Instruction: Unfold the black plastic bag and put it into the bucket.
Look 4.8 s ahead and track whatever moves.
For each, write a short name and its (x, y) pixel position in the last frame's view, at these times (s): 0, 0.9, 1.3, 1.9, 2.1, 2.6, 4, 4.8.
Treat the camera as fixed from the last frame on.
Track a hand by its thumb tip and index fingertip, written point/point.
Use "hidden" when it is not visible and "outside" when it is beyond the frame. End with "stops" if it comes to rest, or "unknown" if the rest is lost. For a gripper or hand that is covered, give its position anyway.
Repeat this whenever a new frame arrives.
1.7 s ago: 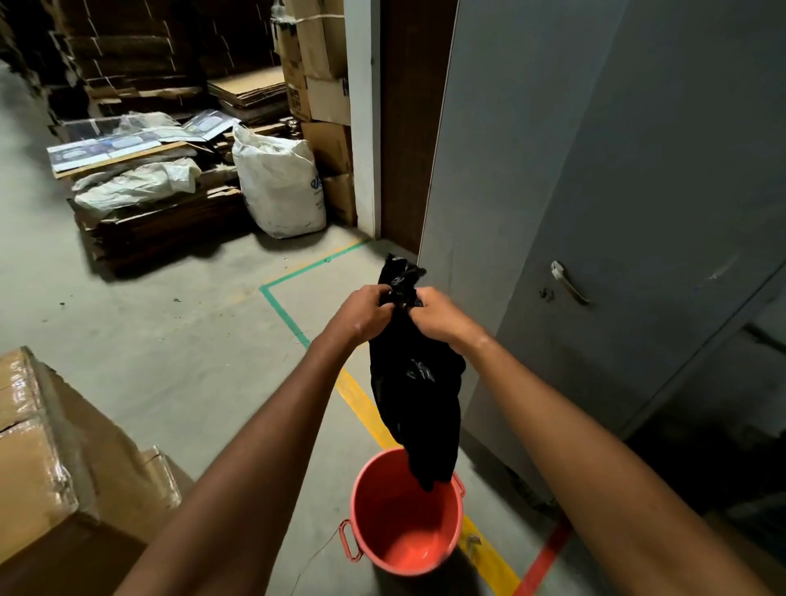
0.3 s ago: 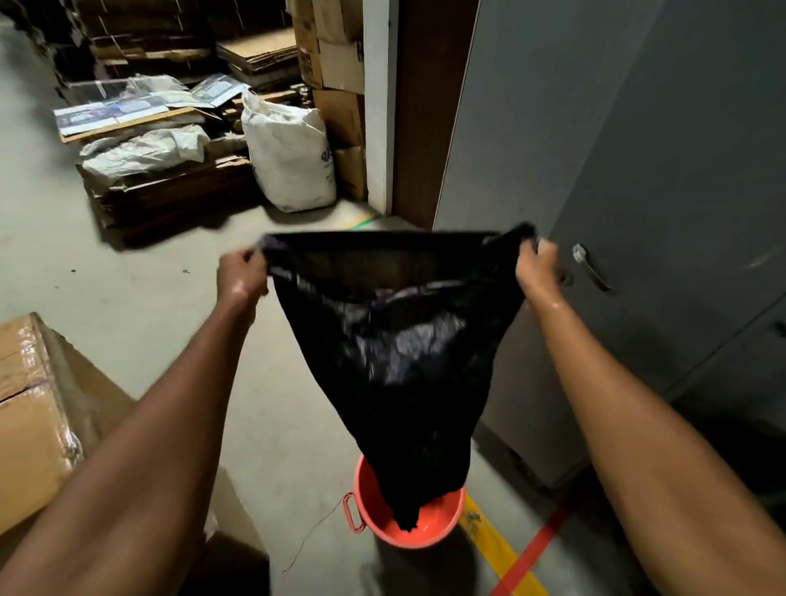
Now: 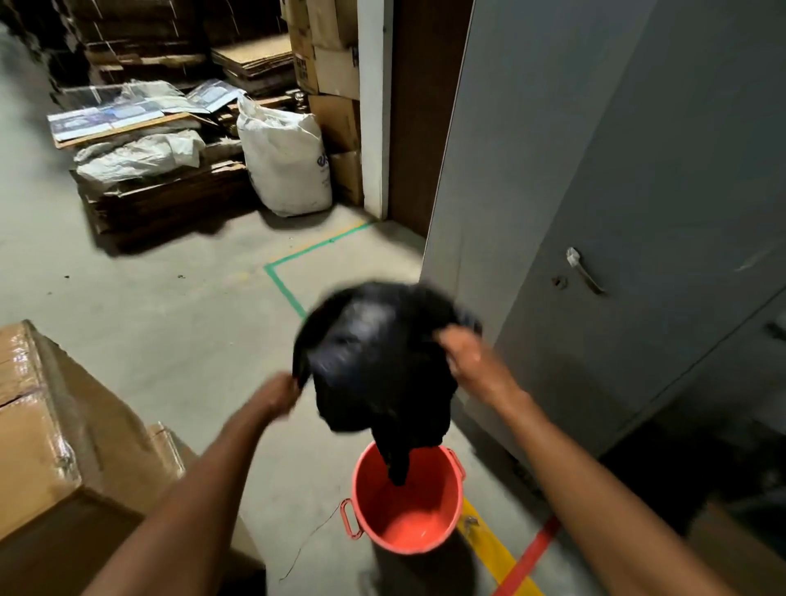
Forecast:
black plastic bag: (383, 362) (364, 278) (387, 407) (396, 385) (393, 393) (390, 384) (397, 397) (421, 404)
left hand: (294, 390)/(293, 405) (255, 232)/(271, 234) (261, 385)/(277, 376) (310, 346)/(279, 320) (294, 339)/(301, 344) (281, 337)/(283, 335) (287, 390)/(285, 358) (389, 427)/(398, 385)
right hand: (452, 347)/(442, 342) (493, 253)/(488, 242) (496, 358)/(488, 361) (506, 327)/(509, 308) (516, 335)/(496, 323) (493, 355)/(491, 334) (520, 388)/(511, 367) (476, 424)/(453, 386)

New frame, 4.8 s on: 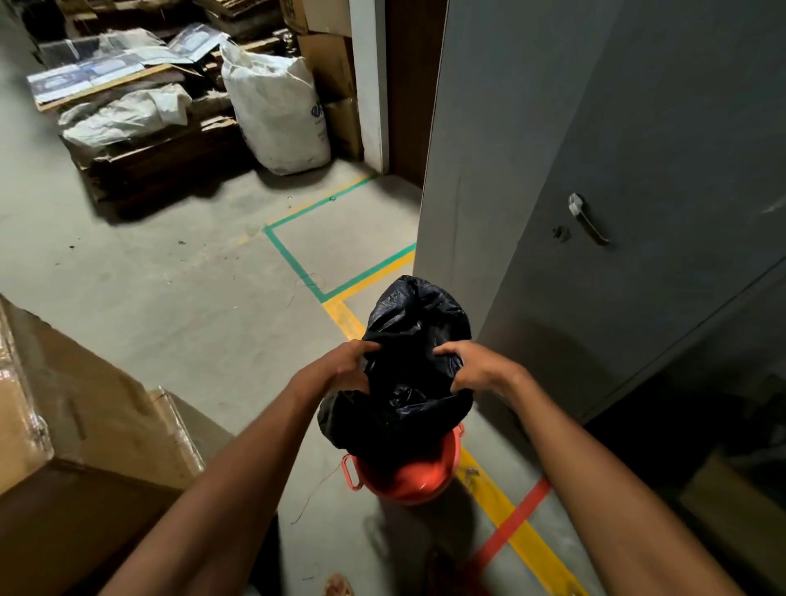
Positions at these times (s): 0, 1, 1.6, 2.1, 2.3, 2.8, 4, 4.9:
black plastic bag: (400, 371) (427, 408) (412, 412) (407, 441) (404, 443) (404, 445) (400, 437) (403, 423)
left hand: (365, 396)/(377, 351) (390, 409)/(410, 375) (391, 433)/(403, 404) (409, 484)/(412, 460) (402, 476)/(403, 460) (409, 478)/(413, 470) (342, 434)/(341, 415) (349, 407)/(353, 399)
right hand: (456, 390)/(435, 352) (454, 431)/(440, 396) (430, 444)/(420, 421) (417, 473)/(432, 453) (410, 479)/(424, 456) (418, 464)/(424, 453) (462, 445)/(472, 430) (454, 407)/(457, 392)

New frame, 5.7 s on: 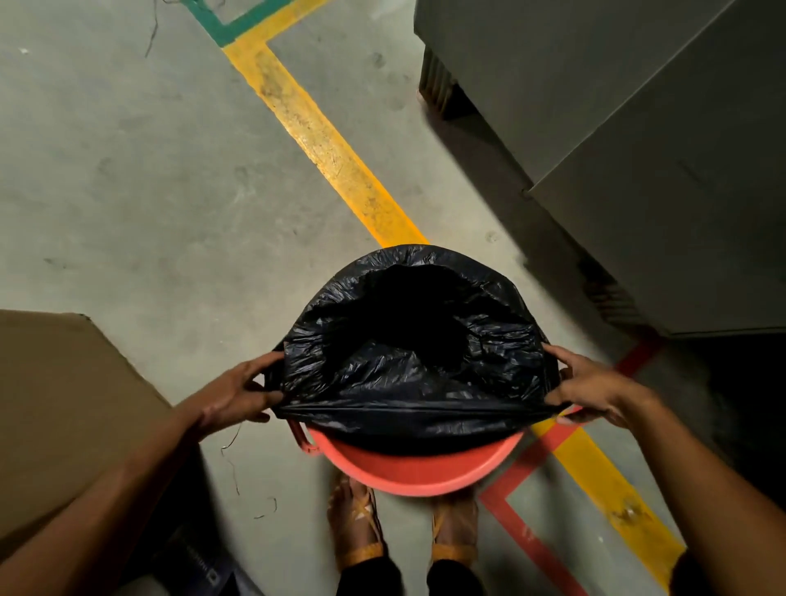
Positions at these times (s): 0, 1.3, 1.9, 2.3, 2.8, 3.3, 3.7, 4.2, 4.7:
black plastic bag: (413, 350) (411, 389) (412, 367) (417, 378) (415, 371) (415, 370) (414, 372) stops
left hand: (277, 398)/(293, 360) (328, 513)/(339, 494) (306, 458)/(295, 445) (356, 410)/(364, 372) (355, 406)/(351, 388) (381, 335)/(367, 304) (381, 440)/(375, 429) (321, 358)/(299, 329) (306, 401)/(289, 383)
right hand: (548, 409)/(532, 348) (479, 521)/(476, 503) (469, 468)/(467, 454) (507, 370)/(504, 366) (459, 404)/(459, 387) (447, 322)/(446, 314) (439, 440)/(449, 434) (515, 339)/(544, 338) (512, 380)/(537, 373)

